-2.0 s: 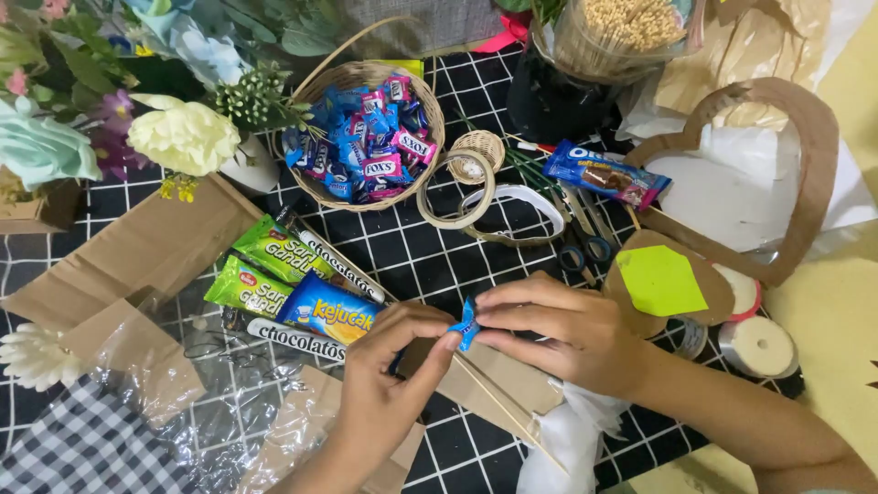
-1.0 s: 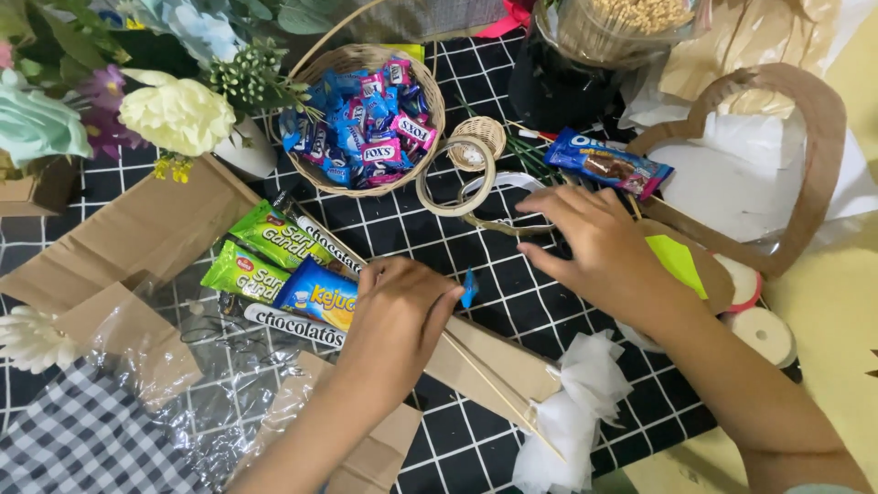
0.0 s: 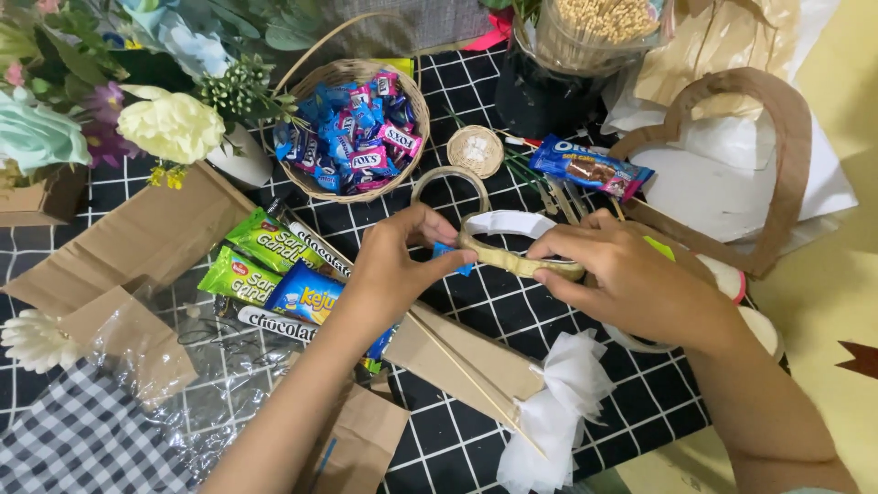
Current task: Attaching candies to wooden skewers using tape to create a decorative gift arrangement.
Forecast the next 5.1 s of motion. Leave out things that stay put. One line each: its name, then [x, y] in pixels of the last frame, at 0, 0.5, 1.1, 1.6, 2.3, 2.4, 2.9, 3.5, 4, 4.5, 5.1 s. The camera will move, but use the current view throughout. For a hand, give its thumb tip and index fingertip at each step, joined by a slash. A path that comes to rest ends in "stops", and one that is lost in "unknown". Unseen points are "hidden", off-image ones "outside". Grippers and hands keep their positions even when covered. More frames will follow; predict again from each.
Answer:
large yellowish tape roll with white core: [519, 244] [548, 224] [532, 240] [523, 244] [523, 240] [521, 242] [519, 256] [521, 254] [516, 251] [495, 291] [491, 289]
strip of clear tape: hidden hidden hidden hidden hidden hidden hidden hidden [426, 246] [437, 283] [452, 287]
left hand: [473, 255]/[456, 238] [461, 269]/[454, 268] [481, 272]/[465, 238] [471, 257]/[466, 244] [441, 234]/[455, 230] [453, 245]/[449, 232] [450, 273]/[459, 239] [429, 261]/[425, 250] [397, 239]/[384, 233] [426, 269]/[419, 251] [441, 282]/[447, 247]
right hand: [540, 275]/[534, 274] [578, 252]/[567, 255] [566, 276]/[551, 270] [551, 284]/[539, 283] [558, 278]/[545, 276] [554, 282]/[542, 282] [559, 293]/[543, 289] [559, 289]/[543, 290] [564, 263]/[569, 282] [522, 308]/[497, 300] [497, 277]/[505, 308]

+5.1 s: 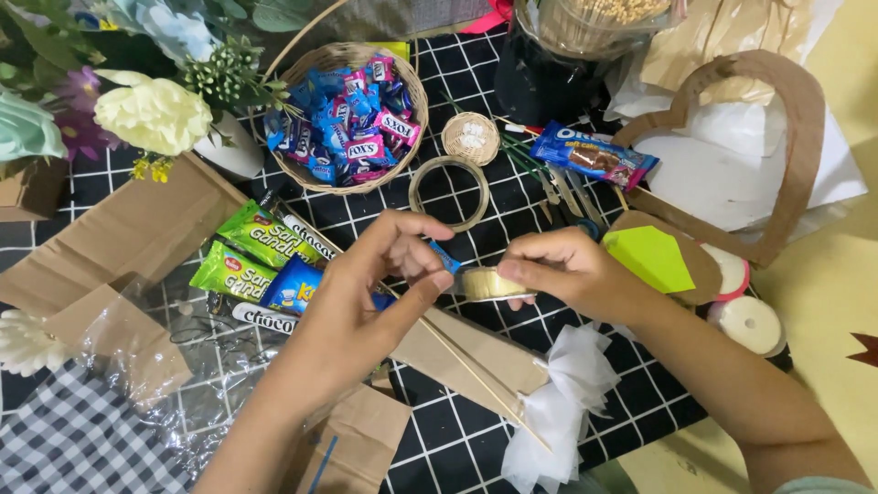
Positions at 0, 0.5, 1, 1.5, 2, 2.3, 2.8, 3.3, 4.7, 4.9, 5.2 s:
large yellowish tape roll with white core: [497, 283] [511, 244] [505, 223] [482, 175] [462, 181] stops
black and blue scissors: [576, 215] [576, 215] [576, 215] [576, 215] [550, 247] [557, 233] [478, 246] [439, 250] [466, 231] [484, 223] [494, 217]
strip of clear tape: [457, 281] [420, 242] [423, 236] [402, 208] [411, 239] hidden hidden hidden [358, 260] [280, 258] [272, 288]
left hand: [447, 277]/[453, 240] [387, 237]/[374, 201] [391, 228]/[379, 203] [365, 211]/[355, 188] [389, 253]/[396, 239] [397, 271]/[401, 265] [390, 273]/[395, 269] [389, 278]/[393, 272] [345, 261]/[356, 261] [272, 260]/[293, 238] [251, 291]/[287, 263]
right hand: [502, 270]/[511, 301] [562, 253]/[541, 270] [548, 240]/[543, 254] [517, 213]/[521, 215] [567, 247]/[583, 237] [562, 245]/[582, 239] [550, 252]/[555, 212] [515, 212]/[492, 214] [536, 192]/[525, 226] [517, 233]/[517, 203] [510, 292]/[526, 274]

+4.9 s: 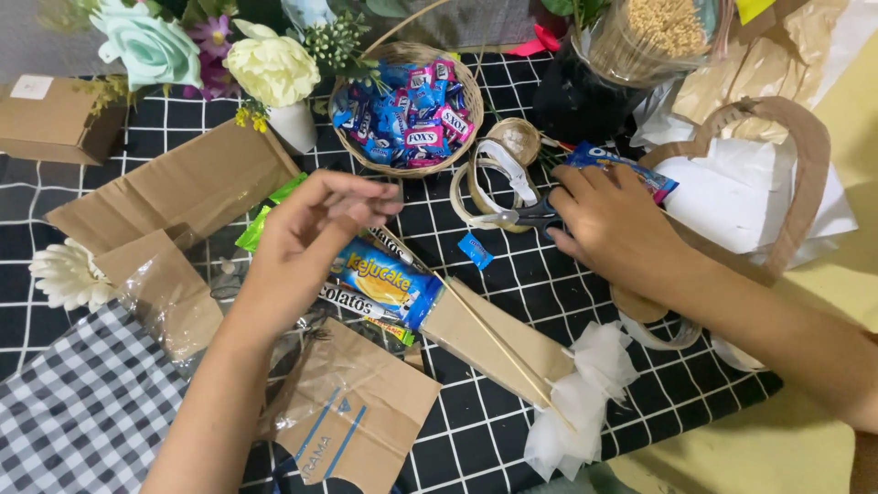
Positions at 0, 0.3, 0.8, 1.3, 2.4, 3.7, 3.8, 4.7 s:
wooden skewer: [503, 350] [503, 350] [547, 303] [500, 320] [498, 310] [515, 315] [504, 307] [490, 311]
strip of clear tape: [370, 210] [355, 239] [363, 250] [449, 295] [467, 292] [489, 270] [481, 273] [467, 297]
left hand: [365, 210]/[382, 195] [338, 238]/[371, 218] [347, 242]/[392, 224] [443, 289]/[487, 272] [449, 299]/[489, 287] [424, 283]/[470, 269] [436, 283]/[482, 273] [451, 290]/[497, 283]
right hand: [555, 230]/[561, 201] [549, 280]/[563, 267] [570, 333]/[559, 339] [574, 307]/[552, 286] [565, 300]/[543, 287] [576, 299]/[561, 278] [565, 301]/[551, 283] [558, 303]/[539, 292]

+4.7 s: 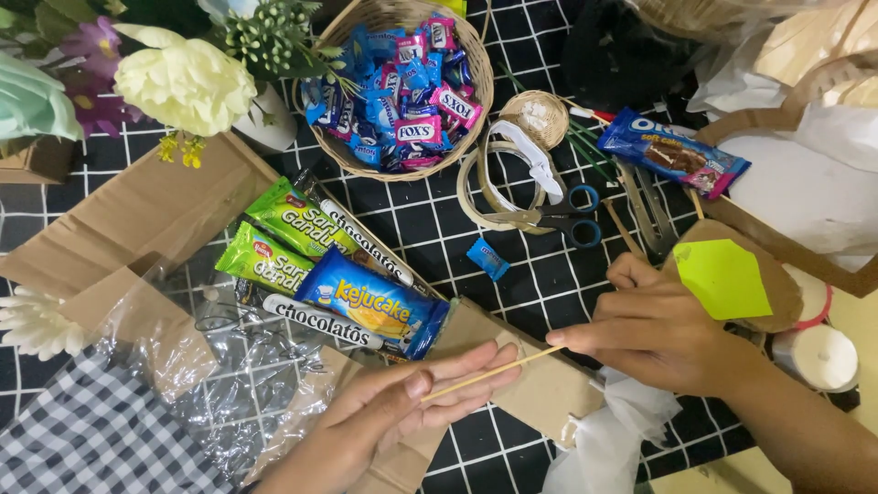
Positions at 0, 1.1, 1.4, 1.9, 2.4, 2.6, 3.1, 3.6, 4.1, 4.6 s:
wooden skewer: [494, 372] [493, 349] [486, 348] [466, 369] [455, 370] [457, 371] [459, 366] [456, 365] [456, 375] [457, 363]
strip of clear tape: [460, 376] [460, 357] [451, 355] [426, 377] [403, 377] [404, 378] [405, 373] [402, 369] [403, 387] [394, 368]
left hand: [436, 378]/[500, 345] [412, 385]/[471, 313] [415, 380]/[417, 268] [480, 401]/[509, 352] [487, 376]/[493, 347] [486, 378]/[487, 348] [487, 375]/[490, 342] [485, 371]/[487, 338] [494, 387]/[502, 352] [501, 406]/[523, 345]
right hand: [580, 344]/[557, 334] [576, 331]/[549, 321] [572, 333]/[545, 324] [560, 353]/[531, 339] [539, 354]/[520, 342] [542, 356]/[521, 343] [550, 353]/[526, 338] [546, 352]/[521, 339] [541, 351]/[526, 340] [523, 361]/[532, 346]

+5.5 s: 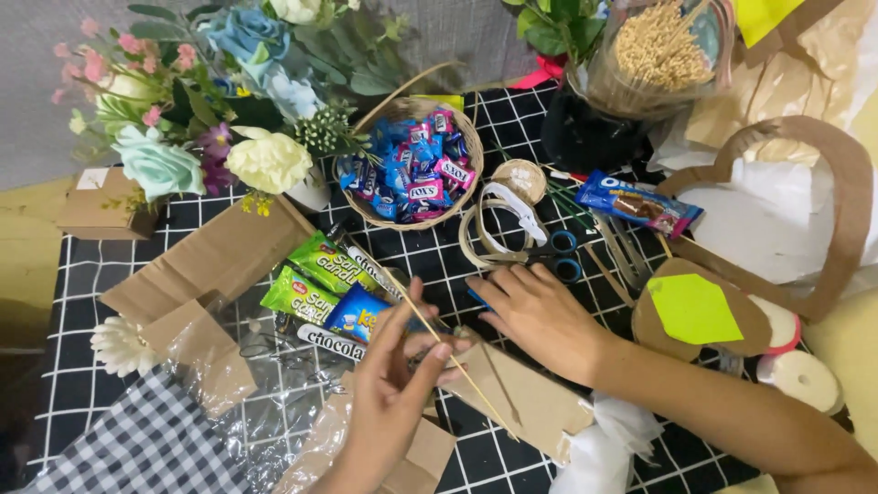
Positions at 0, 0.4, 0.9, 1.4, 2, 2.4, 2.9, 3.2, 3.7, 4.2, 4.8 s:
blue Mentos candy: [476, 294] [497, 299] [502, 290] [525, 283] [509, 293] [488, 325] [481, 329] [490, 330] [519, 290] [531, 308] [521, 348]
wooden skewer: [449, 353] [467, 367] [481, 384] [478, 386] [481, 387] [476, 402] [479, 408] [482, 405] [478, 411] [484, 402] [483, 395]
strip of clear tape: hidden hidden hidden hidden hidden hidden hidden hidden hidden [494, 335] [488, 311]
left hand: [446, 351]/[414, 282] [466, 365]/[427, 293] [484, 386]/[451, 299] [485, 391]/[445, 298] [485, 393]/[463, 304] [488, 406]/[477, 315] [488, 409]/[472, 320] [491, 415]/[487, 328] [488, 428]/[503, 335] [488, 418]/[505, 347] [489, 395]/[482, 371]
right hand: [487, 314]/[470, 279] [500, 324]/[490, 287] [510, 320]/[500, 291] [527, 288]/[513, 287] [520, 310]/[509, 294] [501, 328]/[474, 312] [498, 334]/[463, 311] [501, 326]/[473, 302] [530, 273]/[523, 270] [557, 287]/[525, 304] [529, 373]/[509, 337]

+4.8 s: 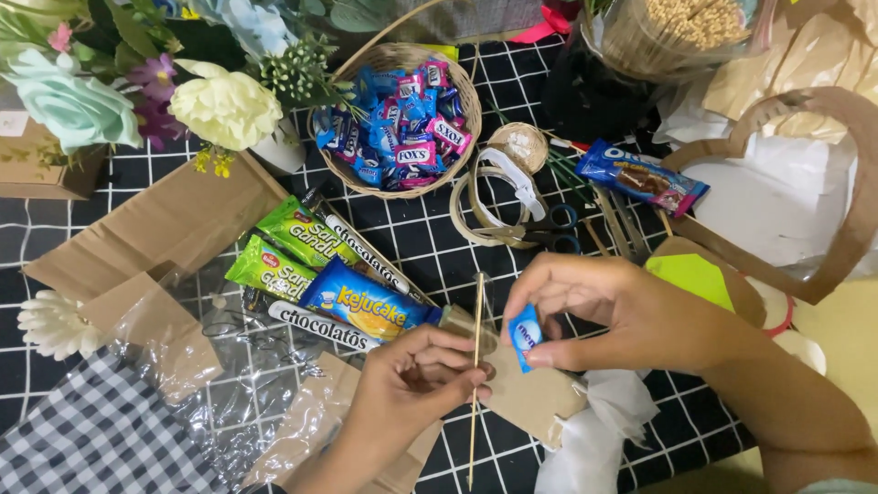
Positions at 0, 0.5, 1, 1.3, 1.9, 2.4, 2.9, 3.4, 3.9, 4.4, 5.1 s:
blue Mentos candy: [525, 338] [484, 371] [483, 360] [478, 346] [477, 340] [474, 341] [501, 302] [503, 305] [488, 319] [487, 319] [474, 330]
wooden skewer: [475, 380] [472, 391] [476, 385] [469, 374] [463, 366] [465, 363] [486, 386] [489, 389] [490, 392] [490, 393] [469, 385]
strip of clear tape: [481, 290] [499, 289] [494, 274] [481, 267] [478, 255] [468, 258] hidden hidden hidden hidden hidden
left hand: [481, 380]/[474, 354] [479, 380]/[486, 349] [479, 374]/[489, 355] [469, 366]/[473, 332] [464, 362]/[461, 323] [465, 362]/[461, 320] [498, 400]/[487, 318] [499, 404]/[480, 301] [497, 402]/[486, 303] [497, 406]/[490, 302] [482, 342]/[478, 317]
right hand: [531, 364]/[510, 323] [495, 384]/[445, 352] [497, 371]/[463, 341] [495, 348]/[466, 323] [497, 341]/[469, 299] [497, 348]/[468, 317] [525, 309]/[510, 278] [525, 309]/[509, 279] [508, 321]/[489, 295] [509, 321]/[489, 297] [496, 338]/[479, 299]

